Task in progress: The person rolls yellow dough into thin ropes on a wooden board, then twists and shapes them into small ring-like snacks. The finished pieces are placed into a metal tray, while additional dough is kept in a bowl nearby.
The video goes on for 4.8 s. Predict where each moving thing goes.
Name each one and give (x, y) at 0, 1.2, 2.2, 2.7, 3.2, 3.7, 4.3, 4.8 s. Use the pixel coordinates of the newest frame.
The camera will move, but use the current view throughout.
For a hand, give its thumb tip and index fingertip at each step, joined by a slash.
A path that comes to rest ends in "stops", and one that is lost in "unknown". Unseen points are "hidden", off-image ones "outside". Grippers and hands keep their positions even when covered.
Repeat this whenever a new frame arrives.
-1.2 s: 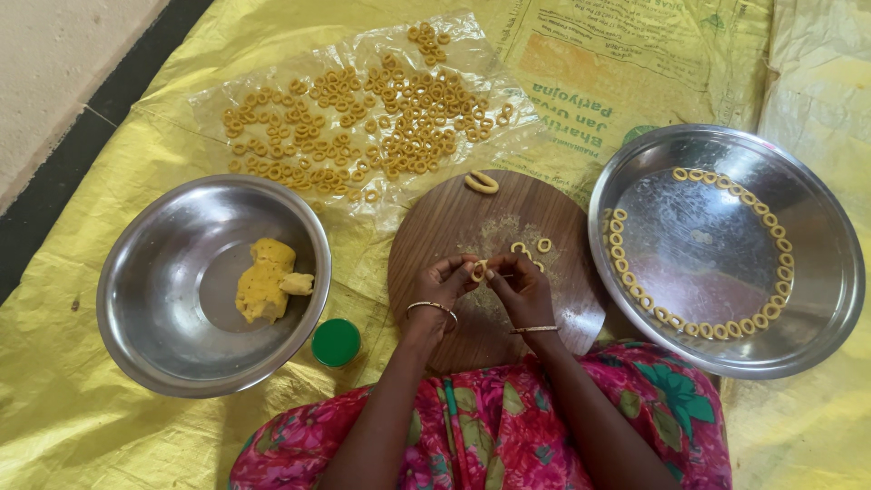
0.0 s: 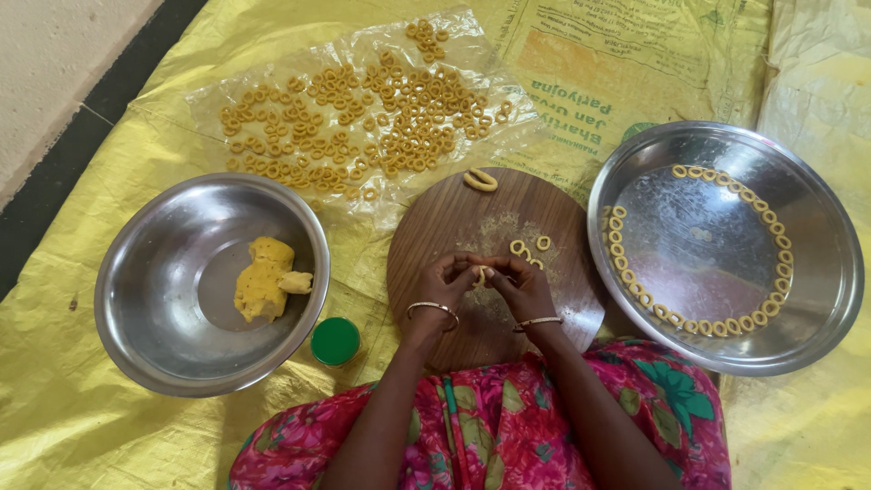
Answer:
small yellow dough ring: (480, 275) (485, 270) (463, 264) (479, 274) stops
left hand: (476, 269)/(479, 264) (484, 271)/(480, 265) (462, 259)/(460, 252) (469, 266)/(473, 262) (471, 270)/(468, 256) (472, 271)/(467, 255) (467, 265)/(465, 254) (473, 271)/(473, 263)

